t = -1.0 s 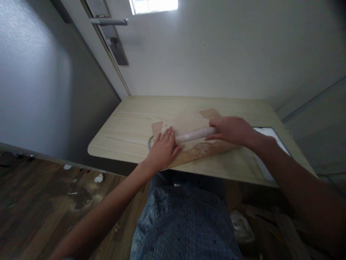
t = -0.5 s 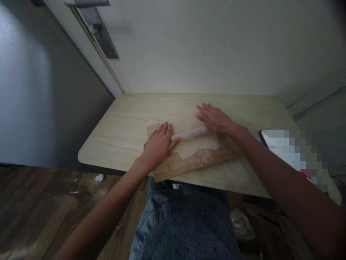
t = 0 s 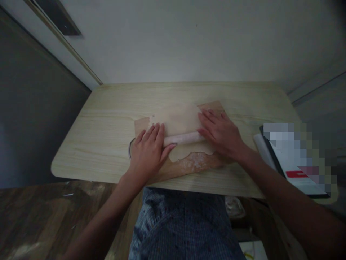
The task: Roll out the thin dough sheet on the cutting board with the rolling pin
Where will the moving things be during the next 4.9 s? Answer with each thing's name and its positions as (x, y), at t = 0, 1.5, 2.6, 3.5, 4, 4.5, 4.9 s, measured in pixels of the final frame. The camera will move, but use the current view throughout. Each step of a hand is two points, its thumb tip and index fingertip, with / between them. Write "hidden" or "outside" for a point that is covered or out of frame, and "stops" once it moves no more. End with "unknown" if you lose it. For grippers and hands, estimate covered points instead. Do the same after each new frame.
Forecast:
wooden rolling pin: (187, 138) (187, 155) (182, 119) (180, 112) stops
thin dough sheet: (183, 131) (176, 137) (181, 136) (182, 133) (181, 131) (180, 131) (181, 135)
left hand: (174, 144)/(164, 126) (161, 165)/(171, 154) (170, 105)/(161, 96) (166, 96)/(164, 102) (170, 89)/(166, 104) (172, 98)/(166, 105) (173, 104)/(170, 113)
right hand: (198, 130)/(198, 116) (215, 156)/(209, 149) (194, 107)/(194, 105) (186, 96)/(187, 103) (184, 99)/(183, 103) (184, 97)/(184, 102) (185, 102)/(186, 108)

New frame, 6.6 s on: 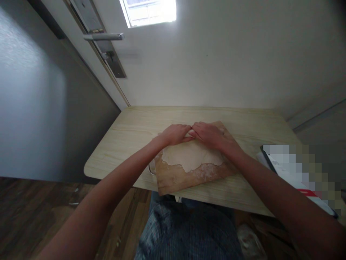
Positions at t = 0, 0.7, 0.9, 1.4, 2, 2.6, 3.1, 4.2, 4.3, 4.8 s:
wooden rolling pin: (191, 135) (190, 135) (189, 136) (190, 137) (191, 139) (191, 140) (189, 139) (192, 142) (191, 143) (193, 155)
left hand: (193, 138)/(188, 134) (188, 142)/(182, 135) (187, 142)/(182, 135) (187, 143)/(182, 137) (190, 145)/(188, 135) (191, 146)/(187, 138) (191, 143)/(187, 136) (187, 136)/(184, 136) (183, 129)/(181, 131) (184, 156)/(181, 142)
right hand: (191, 132)/(193, 133) (191, 138)/(192, 133) (191, 137)/(188, 132) (192, 139)/(186, 134) (195, 142)/(191, 135) (192, 143)/(194, 139) (193, 141)/(191, 137) (201, 134)/(200, 133) (203, 137)/(200, 135) (205, 159)/(201, 147)

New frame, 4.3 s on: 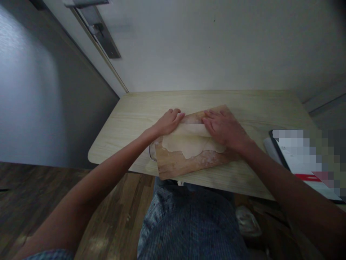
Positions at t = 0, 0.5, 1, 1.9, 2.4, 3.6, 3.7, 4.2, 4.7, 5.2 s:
wooden rolling pin: (192, 129) (194, 141) (194, 126) (197, 146) (197, 132) (193, 119) (192, 119) (199, 117) (216, 120) (255, 138)
thin dough sheet: (192, 141) (194, 144) (193, 138) (197, 147) (195, 140) (192, 134) (191, 134) (193, 135) (195, 139) (197, 141)
left hand: (184, 114)/(182, 117) (185, 142)/(182, 127) (186, 109)/(183, 104) (189, 161)/(186, 137) (190, 126)/(188, 115) (169, 95)/(176, 105) (162, 102)/(168, 110) (162, 131)/(165, 125) (194, 158)/(196, 140) (223, 155)/(214, 133)
right hand: (205, 122)/(202, 120) (206, 145)/(203, 132) (202, 113)/(202, 106) (205, 160)/(206, 140) (199, 131)/(204, 118) (199, 122)/(198, 113) (200, 127)/(199, 115) (205, 120)/(209, 123) (213, 126)/(212, 126) (247, 144)/(248, 133)

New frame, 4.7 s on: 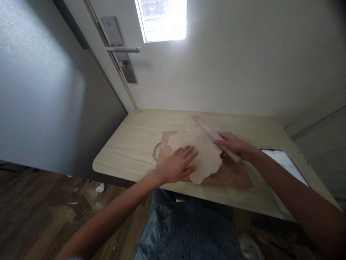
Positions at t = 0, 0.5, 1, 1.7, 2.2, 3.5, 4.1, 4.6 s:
wooden rolling pin: (215, 138) (248, 155) (246, 156) (254, 161) (276, 162) (228, 156) (215, 162) (224, 158)
thin dough sheet: (197, 153) (198, 155) (197, 158) (200, 158) (214, 149) (206, 159) (205, 163) (206, 162)
left hand: (196, 170)/(197, 154) (222, 169)/(213, 149) (235, 188)/(230, 159) (209, 174)/(212, 164) (211, 127)/(212, 134) (206, 163)/(203, 153) (206, 141)/(204, 134) (224, 132)/(216, 127)
right hand: (212, 143)/(212, 143) (242, 160)/(242, 151) (242, 161)/(241, 152) (252, 171)/(249, 160) (272, 169)/(267, 160) (230, 165)/(227, 154) (223, 169)/(220, 158) (233, 156)/(229, 146)

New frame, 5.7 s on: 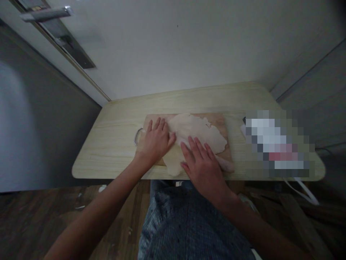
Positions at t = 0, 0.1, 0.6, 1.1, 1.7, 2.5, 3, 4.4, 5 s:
wooden rolling pin: (187, 146) (188, 146) (198, 136) (202, 130) (184, 150) (187, 159) (187, 161) (182, 152) (185, 155)
left hand: (173, 133)/(169, 125) (178, 131)/(174, 122) (195, 109)/(189, 106) (196, 101)/(192, 105) (177, 135)/(178, 129) (168, 172)/(170, 157) (170, 169)/(169, 159) (178, 159)/(177, 150) (181, 161)/(175, 152)
right hand: (183, 162)/(181, 145) (186, 160)/(183, 142) (193, 138)/(199, 120) (199, 124)/(203, 118) (179, 158)/(185, 140) (181, 171)/(171, 159) (180, 170)/(175, 159) (183, 158)/(179, 153) (189, 162)/(193, 154)

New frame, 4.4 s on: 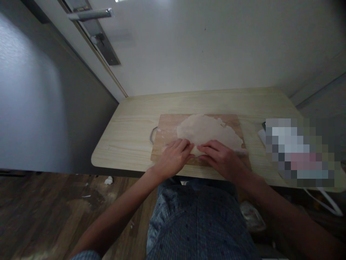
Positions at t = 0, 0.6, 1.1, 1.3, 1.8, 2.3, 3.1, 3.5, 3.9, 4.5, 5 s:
wooden rolling pin: (200, 150) (202, 153) (202, 152) (204, 150) (204, 143) (203, 139) (206, 138) (206, 131) (209, 128) (202, 142) (206, 144)
left hand: (195, 156)/(193, 148) (197, 158)/(191, 149) (199, 158)/(191, 149) (202, 152)/(193, 144) (202, 136)/(203, 123) (199, 122)/(199, 115) (209, 134)/(210, 124) (211, 121)/(212, 117) unknown
right hand: (200, 155)/(196, 151) (206, 160)/(209, 153) (206, 158)/(209, 154) (208, 152)/(210, 152) (211, 139)/(206, 126) (215, 128)/(210, 116) (210, 129)/(206, 114) (210, 115)/(210, 105) (213, 110)/(213, 100) (212, 138)/(210, 124) (211, 140)/(207, 124)

